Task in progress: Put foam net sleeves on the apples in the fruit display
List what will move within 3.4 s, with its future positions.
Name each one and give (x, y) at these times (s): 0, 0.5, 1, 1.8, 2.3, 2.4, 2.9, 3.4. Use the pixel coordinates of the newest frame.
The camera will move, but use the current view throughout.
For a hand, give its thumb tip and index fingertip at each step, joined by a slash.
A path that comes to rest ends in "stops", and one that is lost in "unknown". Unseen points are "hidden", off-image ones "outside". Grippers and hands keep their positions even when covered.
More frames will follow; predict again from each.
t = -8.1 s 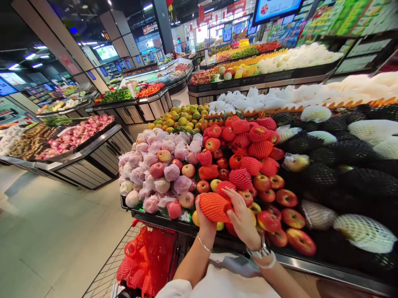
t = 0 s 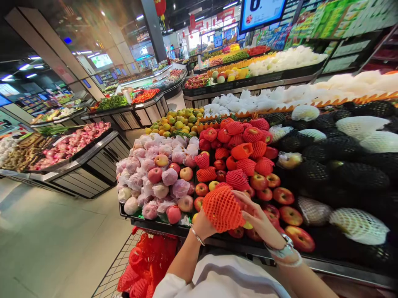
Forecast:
orange foam net sleeve: (223, 208) (232, 205) (229, 210) (219, 209) (229, 207) (226, 209) (217, 209) (219, 210)
red apple: (224, 209) (232, 206) (228, 204) (219, 209) (227, 203) (226, 207) (217, 209) (219, 210)
left hand: (218, 208)/(221, 204) (236, 216)/(236, 203) (229, 215)/(219, 191) unknown
right hand: (237, 210)/(229, 193) (246, 207)/(234, 193) (228, 213)/(227, 197) (223, 208)/(217, 191) (240, 200)/(230, 192) (233, 203)/(225, 194) (222, 199)/(217, 190) (228, 205)/(223, 201)

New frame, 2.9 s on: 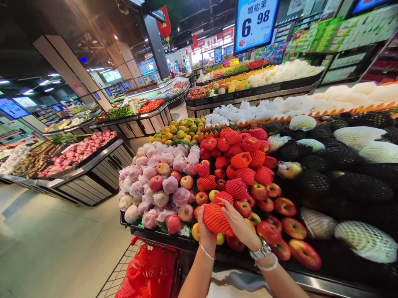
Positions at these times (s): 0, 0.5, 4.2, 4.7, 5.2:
orange foam net sleeve: (217, 219) (218, 220) (210, 160) stops
red apple: (217, 219) (218, 220) (210, 159) stops
red foam net sleeve: hidden hidden (213, 224) (252, 229) (297, 236)
left hand: (203, 206)/(207, 206) (205, 212)/(209, 209) (209, 223)/(209, 221) (206, 156)/(204, 155) (209, 159)/(206, 158)
right hand: (221, 208)/(216, 199) (226, 214)/(221, 211) unknown

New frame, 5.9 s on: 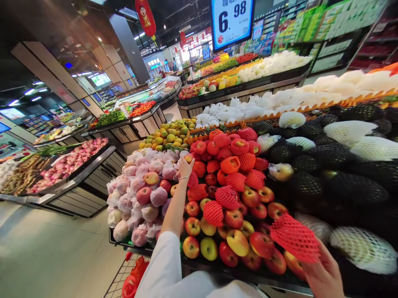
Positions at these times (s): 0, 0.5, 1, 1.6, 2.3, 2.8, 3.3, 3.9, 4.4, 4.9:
red foam net sleeve: (295, 238) hidden hidden (218, 239) (219, 233) (223, 233) (216, 229) (217, 228) (212, 224) (208, 221)
dark red apple: (188, 159) (190, 170) (210, 226) (209, 235) (221, 232) (224, 232) (216, 229) (217, 226) (212, 223) (210, 226)
left hand: (194, 159)/(187, 156) (183, 167)/(188, 162) (207, 230)/(208, 215) (208, 239)/(208, 224) (198, 225)/(222, 232) (221, 239)/(223, 221) (209, 222)/(217, 220) (217, 239)/(208, 217) (205, 224)/(213, 214) (196, 222)/(208, 218)

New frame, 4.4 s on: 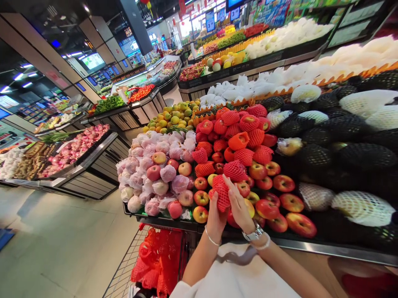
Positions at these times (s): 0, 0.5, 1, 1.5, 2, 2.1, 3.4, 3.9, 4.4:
red foam net sleeve: (221, 193) (217, 191) (224, 205) (225, 212) (236, 201) (232, 192) (211, 141) stops
dark red apple: (221, 193) (219, 195) (224, 198) (226, 207) (236, 195) (232, 188) (210, 142) stops
left hand: (216, 191)/(222, 184) (207, 189)/(217, 187) (236, 214)/(211, 187) (240, 215)/(220, 194) (249, 222)/(230, 185) (240, 201)/(230, 172) (114, 222)/(119, 216) unknown
right hand: (229, 192)/(224, 177) (230, 194)/(225, 194) (240, 188)/(228, 177) (233, 197)/(218, 194) (251, 189)/(229, 179) (263, 187)/(238, 165) unknown

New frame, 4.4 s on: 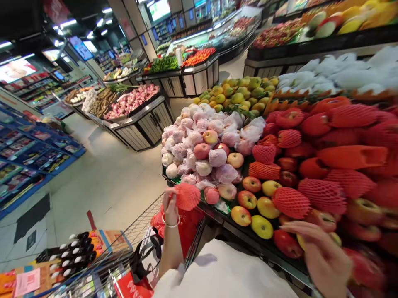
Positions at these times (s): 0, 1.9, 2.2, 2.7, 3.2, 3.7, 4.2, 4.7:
red foam net sleeve: (187, 196) (396, 295) (387, 269) (318, 224) (299, 216) (307, 217) (322, 225) (300, 208)
red-yellow apple: (287, 164) hidden (313, 171) (302, 194) (292, 214) (300, 212) (316, 218) (294, 206)
left hand: (173, 194)/(178, 196) (304, 161)/(297, 153) (335, 167)/(315, 155) unknown
right hand: (299, 232)/(284, 226) outside/(371, 260) (391, 282)/(375, 252) (316, 240)/(314, 228) (296, 229)/(298, 215) (319, 243)/(362, 227) (298, 231)/(318, 207) (325, 229)/(317, 202)

